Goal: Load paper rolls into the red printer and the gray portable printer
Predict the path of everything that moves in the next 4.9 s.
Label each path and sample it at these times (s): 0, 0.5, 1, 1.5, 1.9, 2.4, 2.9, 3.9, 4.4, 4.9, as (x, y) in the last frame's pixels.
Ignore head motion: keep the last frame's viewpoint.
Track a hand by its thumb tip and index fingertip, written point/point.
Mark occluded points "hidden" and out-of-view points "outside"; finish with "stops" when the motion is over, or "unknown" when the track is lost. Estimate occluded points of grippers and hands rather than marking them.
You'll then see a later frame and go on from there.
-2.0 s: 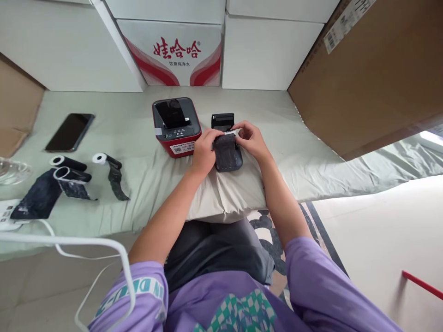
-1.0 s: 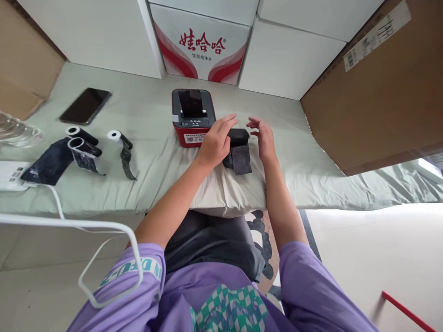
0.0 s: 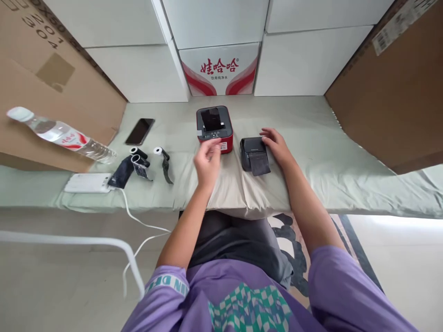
black paper roll with curled tail: hidden hidden (211, 118) (213, 118) (194, 103) (178, 141) stops
black paper roll with thick white end: (163, 157) (163, 157) (163, 157) (163, 157) (163, 157) (163, 157) (179, 144) (218, 116) (216, 122) (219, 124)
left hand: (216, 143)/(217, 139) (198, 132)/(197, 135) (201, 120)/(199, 117) (215, 124)/(209, 120) (194, 102)/(193, 96) (183, 142)/(178, 142) unknown

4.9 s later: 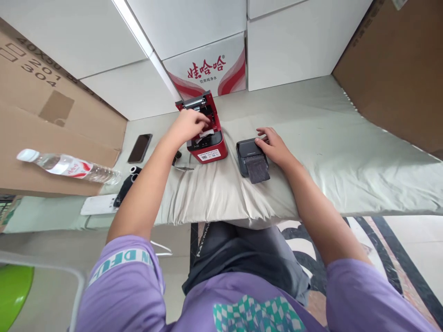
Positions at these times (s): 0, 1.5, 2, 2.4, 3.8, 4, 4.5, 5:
red printer: (206, 138) (201, 132) (200, 118) stops
black paper roll with wide tail: (257, 169) (257, 169) (257, 169) (257, 169) (257, 169) (257, 169) (251, 156) (250, 154)
left hand: (207, 123)/(208, 122) (191, 137)/(191, 126) (191, 128)/(182, 116) (232, 153)/(236, 149) (237, 143)/(244, 143) (242, 150)/(245, 152) (243, 152)/(244, 151) (247, 147)/(244, 148)
right hand: (254, 139)/(253, 131) (213, 142)/(215, 130) (222, 125)/(224, 119) (250, 132)/(247, 136) (262, 127)/(256, 128) (264, 125)/(258, 127) stops

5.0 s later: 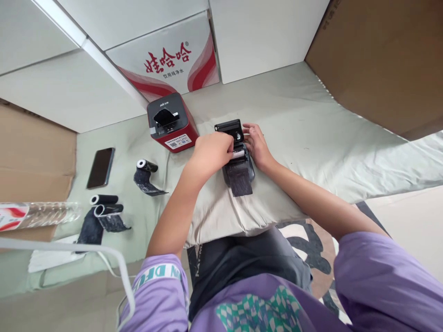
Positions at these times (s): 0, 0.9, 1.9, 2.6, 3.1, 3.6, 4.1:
black paper roll with wide tail: (238, 163) (235, 162) (120, 171) (125, 172) stops
thin black paper roll with large core: (109, 215) (109, 215) hidden hidden (83, 211) (207, 158) (229, 157)
left hand: (232, 152)/(229, 153) (230, 152)/(231, 146) (122, 165)/(124, 154) unknown
right hand: (250, 124)/(242, 127) (248, 125)/(242, 127) (248, 125)/(244, 128) (248, 125)/(244, 128) (247, 124)/(244, 129) (244, 138)/(241, 130) (231, 155)/(231, 145)

